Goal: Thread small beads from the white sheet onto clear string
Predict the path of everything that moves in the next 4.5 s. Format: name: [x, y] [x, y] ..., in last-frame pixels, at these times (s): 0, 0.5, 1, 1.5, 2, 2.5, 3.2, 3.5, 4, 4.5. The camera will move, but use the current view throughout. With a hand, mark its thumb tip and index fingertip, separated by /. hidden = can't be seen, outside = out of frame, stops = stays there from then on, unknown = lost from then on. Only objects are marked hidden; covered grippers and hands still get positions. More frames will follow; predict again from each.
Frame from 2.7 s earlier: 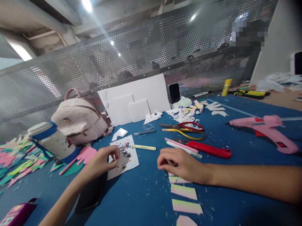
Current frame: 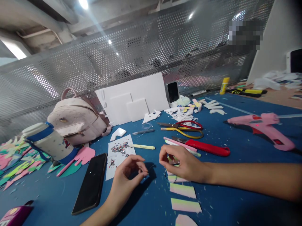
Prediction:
clear beading string: [171, 178] [171, 177] [171, 177] [171, 178] [171, 178] [170, 179] [170, 179] [170, 179] [168, 175] [159, 178]
small bead: [147, 174] [147, 174] [148, 172] [148, 172] [148, 170] [150, 175] [145, 167] [147, 170] [153, 177] [156, 177]
left hand: [147, 171]/[144, 162] [147, 171]/[145, 162] [147, 172]/[149, 172] [146, 170]/[149, 172] [145, 169]/[149, 171] [149, 174]/[151, 173] [143, 167]/[148, 169] [145, 169]/[148, 171] [150, 174]/[152, 178] [153, 174]/[153, 173]
right hand: [162, 162]/[163, 164] [161, 162]/[163, 164] [161, 164]/[162, 166] [161, 163]/[162, 165] [161, 165]/[162, 168] [161, 168]/[163, 170] [161, 169]/[162, 171] [161, 169]/[162, 171] [161, 175]/[161, 177] [156, 178]/[157, 176]

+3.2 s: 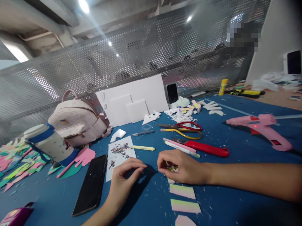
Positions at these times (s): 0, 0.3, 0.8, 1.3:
clear beading string: [170, 180] [170, 180] [167, 176] [158, 179]
small bead: [145, 168] [147, 171] [152, 178] [155, 178]
left hand: [143, 168]/[147, 170] [145, 170]/[148, 172] [150, 175]/[152, 179] [153, 175]/[153, 174]
right hand: [160, 170]/[162, 172] [161, 170]/[162, 172] [161, 176]/[160, 178] [156, 179]/[157, 177]

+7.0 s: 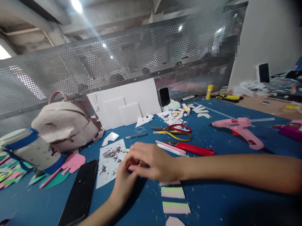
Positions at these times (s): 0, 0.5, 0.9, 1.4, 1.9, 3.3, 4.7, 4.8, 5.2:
clear beading string: hidden [159, 171] [154, 159] [152, 157] [152, 156] [148, 165] [151, 165] [151, 161] [151, 162]
left hand: [142, 160]/[144, 162] [140, 160]/[141, 159] [141, 159]/[142, 162] [140, 159]/[144, 162] [152, 176]/[156, 179] [148, 170]/[149, 177] [162, 202]/[166, 201] [148, 178]/[153, 179] [121, 154]/[121, 156]
right hand: [127, 175]/[123, 172] [142, 155]/[145, 158] [144, 148]/[146, 149] [146, 145]/[146, 147] [150, 139]/[150, 141] [147, 151]/[148, 151] [143, 153]/[147, 153] stops

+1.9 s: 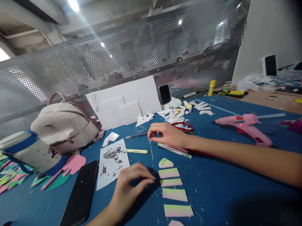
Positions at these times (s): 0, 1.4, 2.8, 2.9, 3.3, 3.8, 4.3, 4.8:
clear beading string: [152, 157] [148, 165] [152, 166] [152, 162] [152, 163] stops
left hand: [153, 177]/[157, 181] [149, 171]/[150, 178] [163, 205]/[168, 204] [149, 180]/[154, 181] [121, 155]/[121, 156] [121, 158]/[122, 161] [119, 161]/[119, 164] [118, 159]/[118, 162]
right hand: [150, 139]/[150, 141] [147, 151]/[148, 151] [143, 154]/[148, 153] stops

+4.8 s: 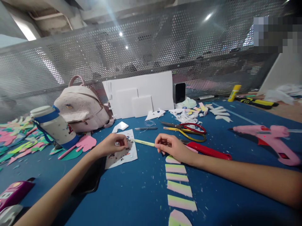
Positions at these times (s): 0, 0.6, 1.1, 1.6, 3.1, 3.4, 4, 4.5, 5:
clear beading string: [160, 158] [160, 157] [161, 157] [160, 157] [148, 151] stops
small bead: hidden hidden hidden [130, 147] [138, 144] stops
left hand: [127, 147]/[127, 149] [127, 148]/[129, 150] [128, 149]/[129, 151] [131, 145]/[131, 148] [137, 143]/[138, 146] stops

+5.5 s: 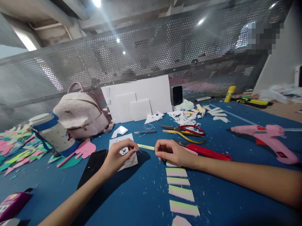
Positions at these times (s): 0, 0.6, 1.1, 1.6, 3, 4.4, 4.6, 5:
clear beading string: [147, 154] [149, 154] [151, 154] [155, 159] [159, 161] stops
small bead: [138, 150] [139, 152] [143, 156] [152, 158] hidden hidden hidden hidden
left hand: [138, 148]/[139, 152] [140, 150]/[141, 153] [143, 153]/[145, 157] [150, 158]/[152, 161] unknown
right hand: [153, 155]/[157, 155] [154, 152]/[158, 153] [155, 153]/[158, 153] [157, 160]/[158, 160] [154, 156]/[153, 159] stops

